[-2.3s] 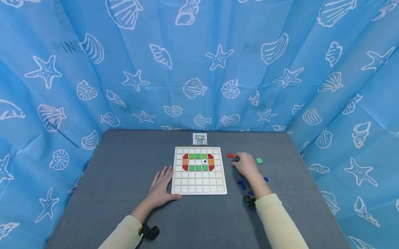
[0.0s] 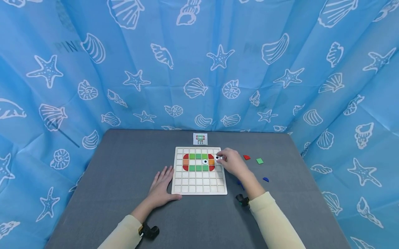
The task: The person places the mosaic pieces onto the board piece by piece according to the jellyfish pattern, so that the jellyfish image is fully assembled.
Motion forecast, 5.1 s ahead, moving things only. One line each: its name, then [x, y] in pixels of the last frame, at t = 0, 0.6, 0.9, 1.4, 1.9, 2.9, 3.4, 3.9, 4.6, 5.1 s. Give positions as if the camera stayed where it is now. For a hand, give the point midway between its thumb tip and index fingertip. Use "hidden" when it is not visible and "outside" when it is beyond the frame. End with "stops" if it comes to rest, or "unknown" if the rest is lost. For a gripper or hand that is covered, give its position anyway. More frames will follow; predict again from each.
white eye tile with black dot: [218, 157] [199, 158] [195, 159] [193, 162] stops
green square tile: [259, 161] [259, 161] [259, 161] [259, 161] [259, 161] [259, 161] [260, 161] [260, 161] [257, 160] [243, 159]
right hand: [221, 159] [202, 159] [198, 160] [196, 162] [195, 162] [226, 155] [250, 155] [267, 162] [262, 161] [246, 160]

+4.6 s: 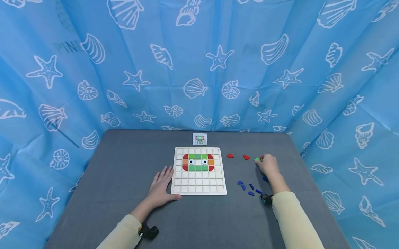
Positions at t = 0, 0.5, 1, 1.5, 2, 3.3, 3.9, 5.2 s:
green square tile: [257, 160] [242, 159] [224, 164] [208, 167] [198, 172] stops
right hand: [262, 161] [246, 160] [227, 165] [212, 168] [202, 173] [217, 163] [238, 157] [249, 159]

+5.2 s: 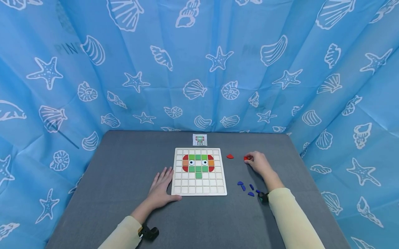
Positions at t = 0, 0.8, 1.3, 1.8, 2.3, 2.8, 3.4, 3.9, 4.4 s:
red quarter-circle tile: [246, 158] [237, 157] [228, 159] [216, 166] [206, 174] stops
right hand: [248, 159] [239, 158] [230, 160] [218, 167] [208, 176] [207, 177] [216, 168] [233, 157] [236, 161]

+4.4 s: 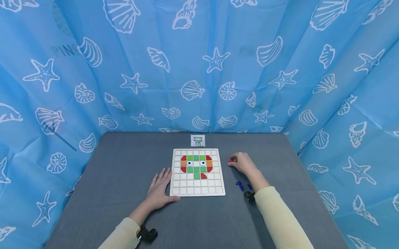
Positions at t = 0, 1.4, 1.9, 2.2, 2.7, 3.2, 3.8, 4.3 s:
red quarter-circle tile: [232, 160] [219, 159] [207, 163] [201, 165] [189, 174] stops
right hand: [234, 161] [222, 160] [211, 165] [204, 167] [192, 175] [193, 177] [194, 178] [196, 175]

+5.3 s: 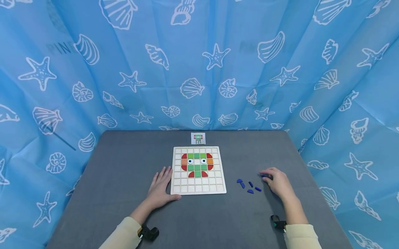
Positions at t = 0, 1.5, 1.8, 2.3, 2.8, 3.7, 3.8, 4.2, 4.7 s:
blue semicircle tile: [265, 176] [256, 172] [245, 171] [224, 174] [208, 177] [205, 181] stops
right hand: [265, 176] [258, 173] [247, 171] [225, 175] [209, 178] [215, 177] [220, 176] [235, 176] [222, 178]

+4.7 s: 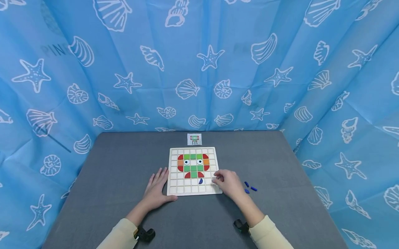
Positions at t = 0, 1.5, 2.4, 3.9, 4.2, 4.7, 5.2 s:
blue semicircle tile: hidden hidden [230, 179] [203, 188] stops
right hand: [217, 179] [233, 176] [232, 181] [204, 190] [204, 189] [218, 183] [240, 185]

